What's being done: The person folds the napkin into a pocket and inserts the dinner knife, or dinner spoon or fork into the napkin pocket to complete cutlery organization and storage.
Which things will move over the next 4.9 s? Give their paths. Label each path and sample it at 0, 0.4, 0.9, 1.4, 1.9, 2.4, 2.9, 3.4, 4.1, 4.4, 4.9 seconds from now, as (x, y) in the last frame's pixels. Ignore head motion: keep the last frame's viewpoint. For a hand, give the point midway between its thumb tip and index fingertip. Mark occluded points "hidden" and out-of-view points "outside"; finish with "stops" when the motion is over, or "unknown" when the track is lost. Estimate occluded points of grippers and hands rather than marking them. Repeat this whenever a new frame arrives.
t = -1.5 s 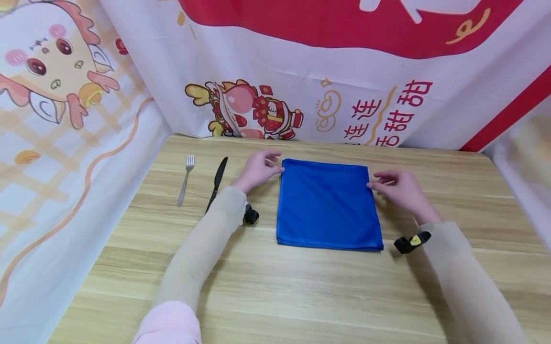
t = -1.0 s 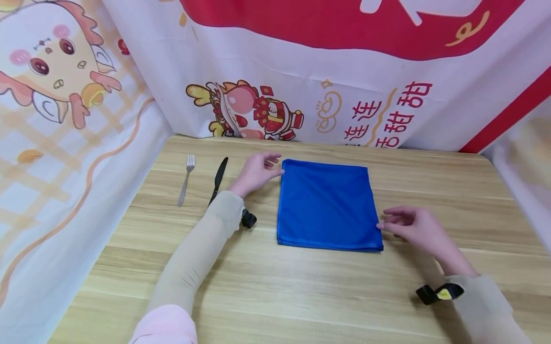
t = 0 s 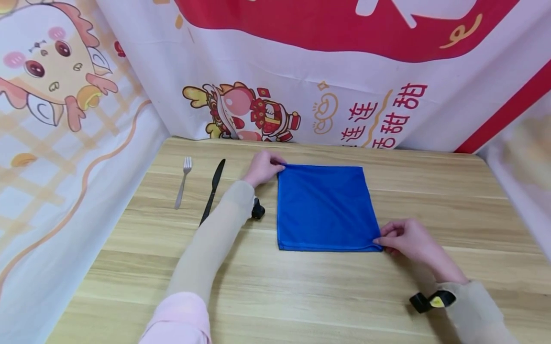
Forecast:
blue cloth napkin: (326, 206) (328, 205) (324, 203) (319, 200) (319, 199) (319, 200) (319, 200) (317, 200) (319, 198) stops
left hand: (281, 164) (271, 174) (263, 205) (267, 231) (268, 225) (277, 221) (273, 233) (272, 234) (273, 220) (273, 215) (275, 226)
right hand: (372, 238) (379, 215) (373, 185) (352, 164) (353, 162) (358, 167) (354, 219) (355, 234) (349, 239) (351, 235) (352, 227)

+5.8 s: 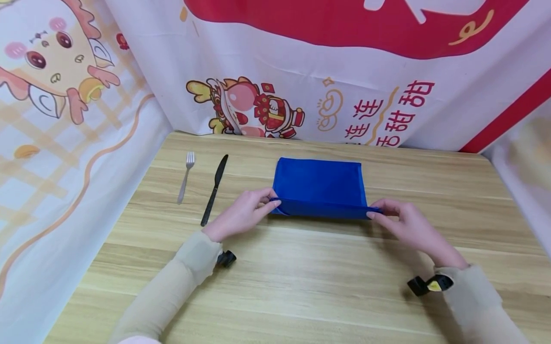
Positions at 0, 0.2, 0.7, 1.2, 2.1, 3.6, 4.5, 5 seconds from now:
left hand: (275, 204) (275, 199) (275, 189) (276, 184) (272, 182) (271, 191) (277, 159) (282, 163)
right hand: (364, 214) (363, 208) (355, 194) (351, 189) (354, 187) (359, 197) (359, 172) (351, 170)

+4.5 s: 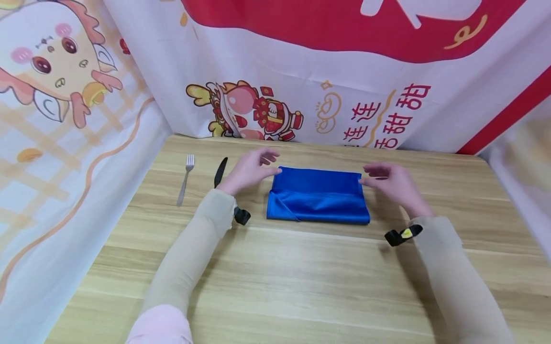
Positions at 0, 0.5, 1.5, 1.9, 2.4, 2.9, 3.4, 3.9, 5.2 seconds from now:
blue cloth napkin: (319, 195) (319, 195) (318, 196) (318, 196) (317, 187) (316, 197) (315, 201) (325, 200) (338, 197)
left hand: (276, 162) (281, 165) (282, 171) (281, 171) (282, 161) (280, 184) (278, 198) (285, 206) (277, 202)
right hand: (357, 174) (349, 172) (345, 176) (346, 176) (349, 171) (349, 190) (344, 216) (357, 214) (289, 205)

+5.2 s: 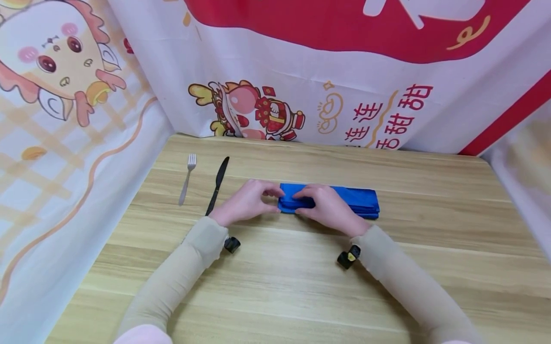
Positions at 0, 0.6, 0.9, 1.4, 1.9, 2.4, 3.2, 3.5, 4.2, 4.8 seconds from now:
blue cloth napkin: (339, 197) (346, 197) (311, 202) (313, 201) (313, 208) (313, 207) (344, 197) (320, 206) (325, 200) (326, 201)
left hand: (279, 202) (277, 196) (283, 197) (284, 198) (282, 199) (279, 199) (283, 196) (286, 192) (287, 206) (285, 205)
right hand: (290, 205) (292, 196) (295, 185) (297, 183) (295, 196) (291, 196) (290, 201) (306, 195) (352, 214) (355, 216)

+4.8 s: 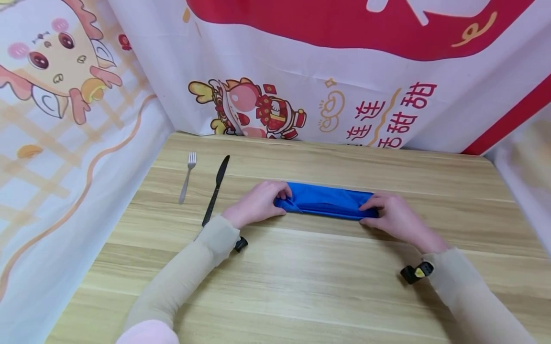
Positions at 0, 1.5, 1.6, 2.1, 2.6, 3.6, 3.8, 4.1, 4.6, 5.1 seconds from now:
left hand: (286, 204) (313, 208) (312, 208) (308, 206) (286, 209) (285, 199) (285, 187) (283, 178) (282, 187) (276, 185)
right hand: (356, 216) (363, 217) (364, 217) (363, 216) (362, 217) (366, 210) (370, 199) (371, 191) (361, 197) (362, 193)

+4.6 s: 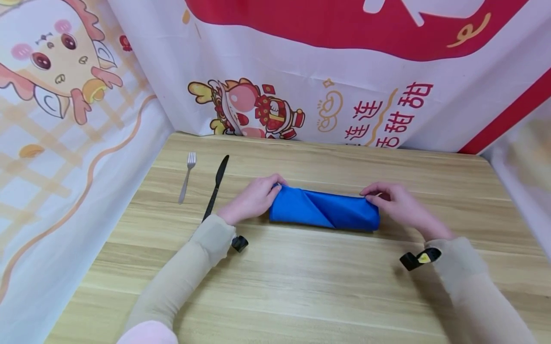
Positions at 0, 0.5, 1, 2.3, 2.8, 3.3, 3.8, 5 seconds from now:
blue cloth napkin: (325, 209) (323, 209) (322, 209) (321, 206) (329, 210) (332, 209) (334, 209) (321, 197)
left hand: (280, 186) (275, 184) (272, 205) (290, 233) (314, 270) (315, 254) (312, 256) (316, 252)
right hand: (359, 195) (360, 192) (362, 203) (344, 212) (333, 194) (342, 189) (345, 202) (323, 182)

